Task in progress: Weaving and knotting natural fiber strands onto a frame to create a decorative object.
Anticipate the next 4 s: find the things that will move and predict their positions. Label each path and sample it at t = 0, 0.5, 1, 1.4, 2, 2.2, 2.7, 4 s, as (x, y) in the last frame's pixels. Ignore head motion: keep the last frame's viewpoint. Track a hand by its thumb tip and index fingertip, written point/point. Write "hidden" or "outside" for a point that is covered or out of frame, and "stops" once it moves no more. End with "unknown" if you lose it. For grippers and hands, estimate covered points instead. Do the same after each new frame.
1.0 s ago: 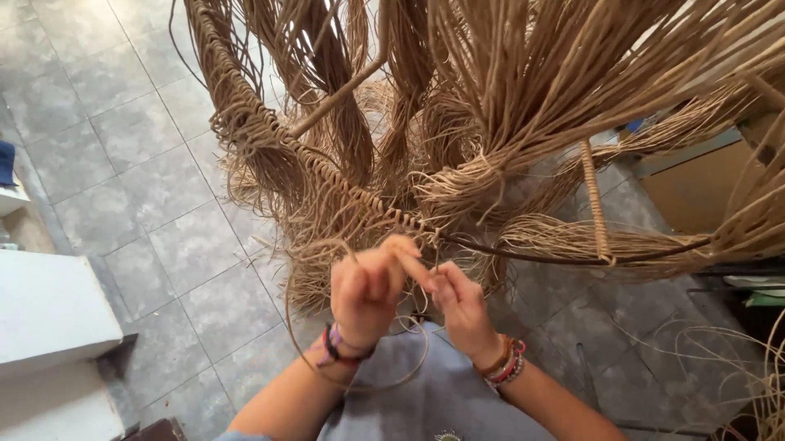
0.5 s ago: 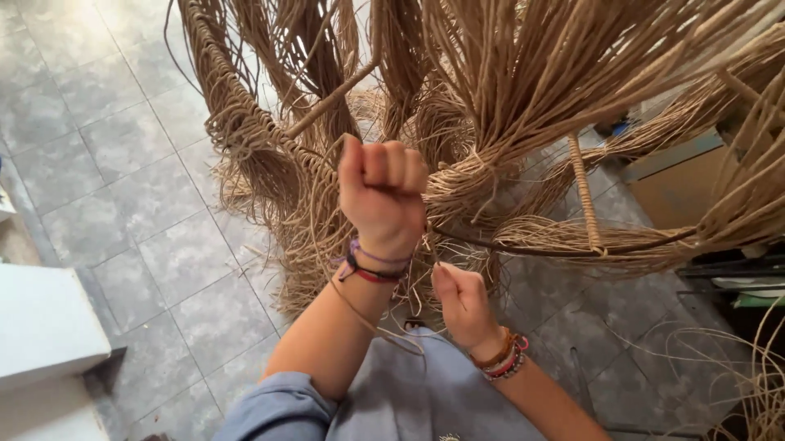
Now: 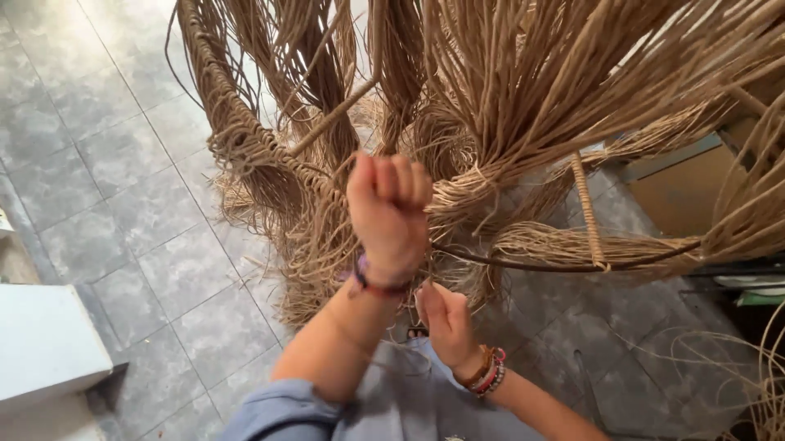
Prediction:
single tan fiber strand: (380, 312) (339, 319) (361, 340) (406, 293) (416, 267) (411, 266) hidden hidden
left hand: (358, 160)/(380, 206) (370, 276)/(369, 321) (421, 301)/(413, 315) (409, 253)/(414, 246) (393, 246)/(405, 221) (403, 243)/(395, 224) (421, 248)/(415, 237) outside
right hand: (427, 283)/(429, 319) (436, 299)/(448, 297) (430, 246)/(437, 240) (403, 227)/(430, 234) (413, 237)/(427, 237) (418, 246)/(426, 242) (445, 255)/(456, 240) outside

